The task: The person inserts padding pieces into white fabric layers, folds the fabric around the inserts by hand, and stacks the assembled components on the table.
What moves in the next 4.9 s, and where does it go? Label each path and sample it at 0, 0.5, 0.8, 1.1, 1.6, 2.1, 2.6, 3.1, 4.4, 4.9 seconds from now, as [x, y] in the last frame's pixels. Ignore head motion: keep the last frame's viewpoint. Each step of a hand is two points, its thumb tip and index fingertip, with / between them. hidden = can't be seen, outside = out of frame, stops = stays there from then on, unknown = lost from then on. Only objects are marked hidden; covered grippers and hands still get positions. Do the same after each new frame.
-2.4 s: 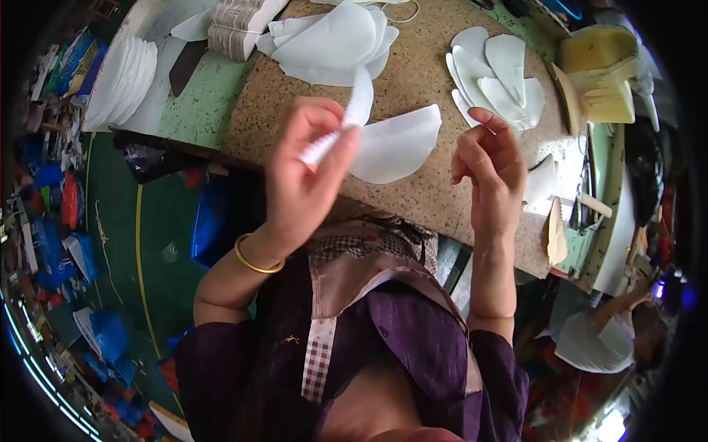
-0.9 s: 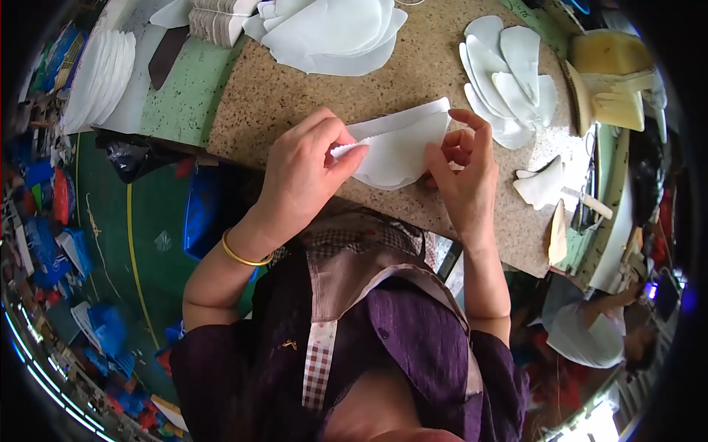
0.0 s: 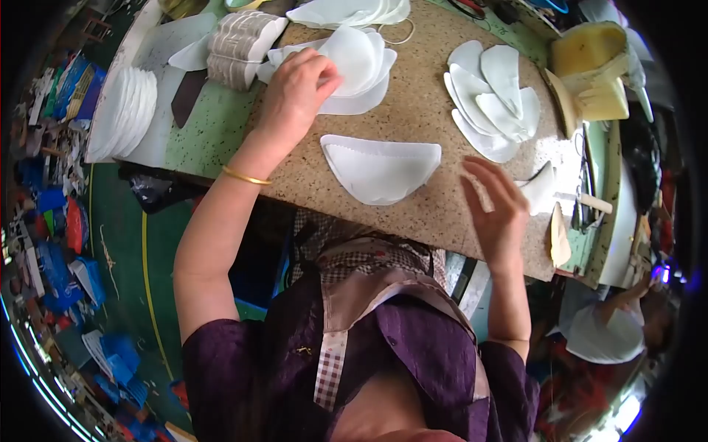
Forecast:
white half-moon fabric piece: [352, 57] [356, 55] [307, 11] [354, 69] [333, 59] [399, 205] [399, 205] [399, 205] [385, 180] [408, 153]
white scalloped padding piece: [539, 190] [540, 188] [599, 193] [507, 185] [368, 131] [438, 133] [353, 117] [417, 168] [385, 173] [408, 160]
left hand: [336, 84]/[331, 68] [339, 80]/[331, 70] [292, 37]/[298, 34] [333, 81]/[331, 76] [303, 53]/[305, 52] [404, 191]/[411, 178] [407, 155]/[409, 150] [330, 151]/[343, 153] [364, 162]/[348, 155] [344, 168]/[282, 116]
right hand: [465, 177]/[468, 164] [526, 197]/[528, 190] [612, 217]/[623, 209] [559, 169]/[553, 155] [389, 79]/[382, 82] [495, 144]/[502, 132] [420, 174]/[422, 138] [452, 149]/[434, 148] [417, 174]/[428, 153] [434, 169]/[452, 151]

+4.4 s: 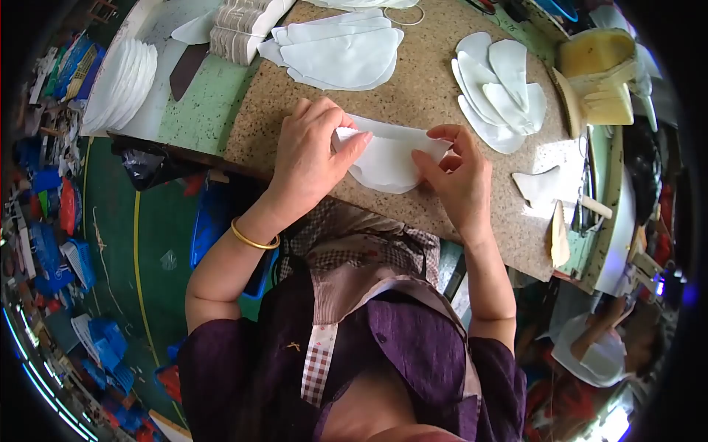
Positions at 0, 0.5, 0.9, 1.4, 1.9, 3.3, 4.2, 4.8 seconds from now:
white half-moon fabric piece: [387, 157] [414, 127] [409, 168] [469, 148] [471, 155] hidden [442, 87] [419, 156]
white scalloped padding piece: [387, 152] [412, 138] [382, 176] hidden hidden hidden hidden hidden
white scalloped padding piece: [538, 186] [538, 186] [538, 186] [544, 180] [506, 152] [434, 160] [555, 144] [581, 157]
left hand: [366, 140]/[348, 131] [344, 143]/[283, 84] [395, 172]/[380, 123] [426, 200]/[443, 164] [544, 219]/[543, 212] [407, 171]/[413, 94] [382, 110]/[393, 96] [391, 200]/[406, 173]
right hand: [421, 156]/[433, 136] [439, 150]/[459, 133] [483, 188]/[501, 149] [533, 191]/[535, 185] [546, 220]/[554, 205] [510, 153]/[455, 127] [559, 175]/[554, 151] [572, 193]/[560, 158]

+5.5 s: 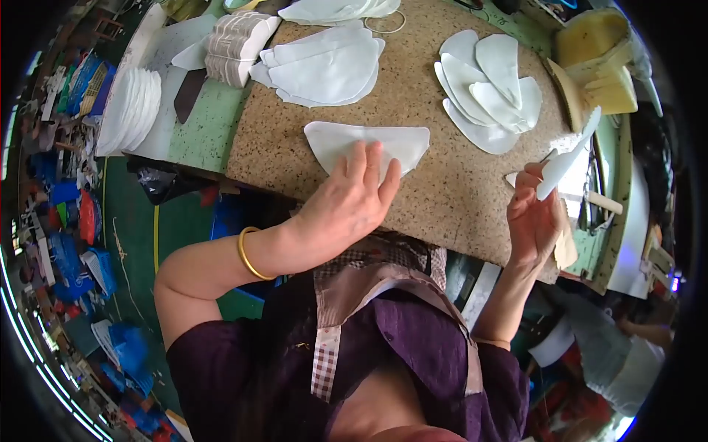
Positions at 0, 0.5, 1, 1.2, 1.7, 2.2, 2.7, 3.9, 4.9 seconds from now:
white half-moon fabric piece: [371, 144] [330, 141] [78, 116] [88, 119] [100, 112] hidden hidden hidden hidden
white half-moon fabric piece: [376, 149] [337, 140] [75, 119] [87, 120] [100, 112] hidden hidden hidden hidden
white scalloped padding piece: [568, 157] [568, 157] [549, 132] [538, 118] [527, 133] [530, 173] [485, 177] [384, 149] hidden
white half-moon fabric piece: [324, 64] [324, 64] [324, 64] [324, 64] [324, 64] [337, 67] [400, 171] [374, 143] [415, 175]
white scalloped padding piece: hidden hidden hidden hidden hidden hidden [541, 175] [541, 175] [600, 198]
left hand: [365, 190]/[387, 160] [376, 165]/[375, 141] [85, 116]/[84, 109] [91, 117]/[87, 119] [279, 86]/[277, 67] [324, 83]/[323, 78] [383, 198]/[394, 160] [382, 166]/[374, 131] [506, 207]/[500, 199]
right hand: [558, 196]/[547, 160] [553, 194]/[548, 168] [543, 173]/[526, 149] [533, 163]/[512, 137] [527, 168]/[517, 141] [531, 196]/[527, 170] [509, 190]/[507, 171] [422, 171]/[437, 135] [620, 235]/[622, 223]

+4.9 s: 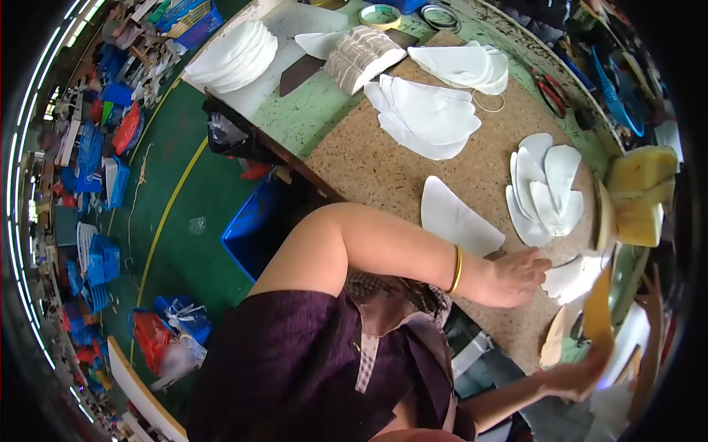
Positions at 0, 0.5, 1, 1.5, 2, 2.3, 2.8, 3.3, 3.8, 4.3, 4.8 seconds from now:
white scalloped padding piece: [598, 309] [512, 190] [531, 251] [443, 220] [460, 232] [458, 225] [455, 232] [455, 232] hidden hidden hidden
white half-moon fabric piece: hidden hidden [436, 113] [436, 113] [436, 113] [436, 113] [449, 114] [439, 111] [471, 216] [443, 210] [443, 210]
white scalloped padding piece: hidden hidden [559, 276] [559, 276] [559, 276] [559, 276] [559, 276] [566, 279] [586, 303] [594, 329] [554, 229]
left hand: [521, 292]/[519, 284] [542, 262]/[547, 255] [493, 214]/[507, 218] [455, 242]/[452, 208] [449, 204]/[438, 190] [434, 209]/[429, 193] [428, 133]/[433, 127] [432, 91]/[423, 92] [478, 276]/[497, 266] [539, 315]/[547, 306] [559, 276]/[560, 268]
right hand: [604, 343]/[609, 335] [536, 269]/[550, 254] [543, 247]/[534, 236] [506, 285]/[504, 235] [483, 238]/[496, 226] [468, 241]/[492, 227] [517, 254]/[528, 243] [553, 275]/[560, 272] [587, 299]/[594, 291] [592, 347]/[602, 342] [552, 288]/[569, 277]

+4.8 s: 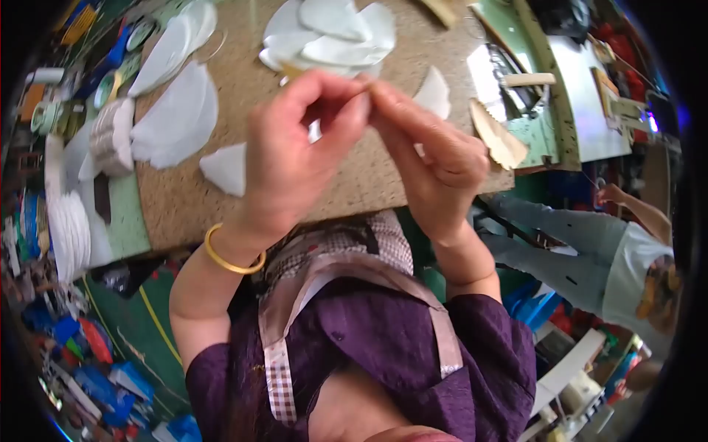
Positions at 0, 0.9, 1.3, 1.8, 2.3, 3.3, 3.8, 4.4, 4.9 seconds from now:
white half-moon fabric piece: [225, 168] [225, 168] [225, 168] [253, 169] [251, 160] [285, 144] [236, 149] [236, 149] hidden
white scalloped padding piece: [297, 75] [265, 147] [240, 172] [260, 176] [262, 164] hidden hidden hidden hidden
white scalloped padding piece: [433, 94] [433, 94] [433, 94] [433, 94] [433, 94] [461, 61] [221, 139] [266, 206] [270, 155]
left hand: [366, 101]/[364, 92] [230, 288]/[189, 264] [214, 186]/[202, 177] [228, 170]/[214, 170] [214, 176]/[152, 150] [294, 178]/[289, 157] [260, 168]/[259, 163] [185, 237]/[190, 235] [205, 192]/[192, 165]
right hand: [379, 118]/[376, 88] [291, 116]/[287, 111] [287, 151]/[280, 125] [283, 157]/[291, 134] [286, 154]/[295, 126] [498, 83]/[503, 60] [292, 167]/[265, 150] [282, 141]/[275, 150] [312, 120]/[290, 105]

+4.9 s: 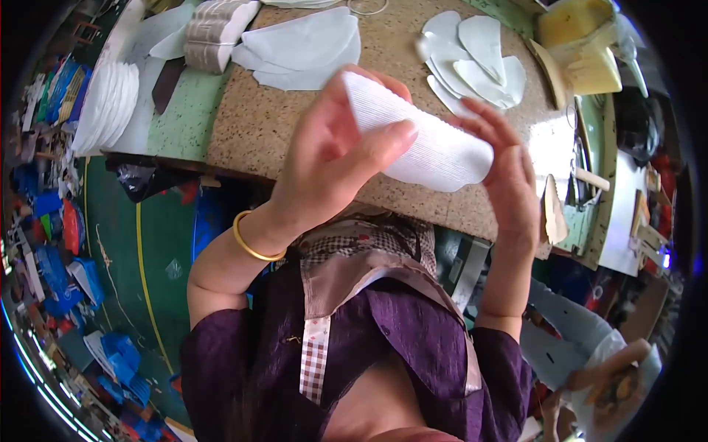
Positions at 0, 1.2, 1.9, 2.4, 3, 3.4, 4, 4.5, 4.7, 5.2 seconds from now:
white half-moon fabric piece: hidden [423, 137] [445, 119] [392, 115] [62, 107] [75, 116] hidden hidden hidden hidden
white half-moon fabric piece: hidden [431, 131] [447, 118] [389, 115] [62, 107] [75, 116] hidden hidden hidden hidden
white scalloped padding piece: [420, 138] [431, 136] [446, 119] [395, 115] [64, 106] hidden hidden hidden hidden hidden
white half-moon fabric piece: [303, 40] [303, 40] [303, 40] [303, 40] [303, 40] [303, 40] [316, 39] [303, 26] outside [392, 131]
tan-backed scalloped padding pieces: hidden [551, 70] [551, 70] [551, 70] [551, 70] [551, 70] [544, 59] [559, 64] [568, 75] [479, 105]
left hand: [398, 139]/[395, 104] [397, 146]/[423, 92] [437, 139]/[437, 98] [378, 154]/[364, 105] [61, 108]/[56, 83] [143, 61]/[144, 45] [296, 46]/[292, 45] [269, 18]/[268, 24] outside/[255, 0] [378, 169]/[385, 162]
right hand: [499, 140]/[467, 110] [455, 149]/[474, 117] [448, 123]/[439, 96] [423, 140]/[426, 110] [441, 136]/[438, 94] [445, 134]/[441, 117] [559, 69]/[558, 66] [566, 77]/[576, 64] [580, 101]/[590, 95] [508, 155]/[520, 139]

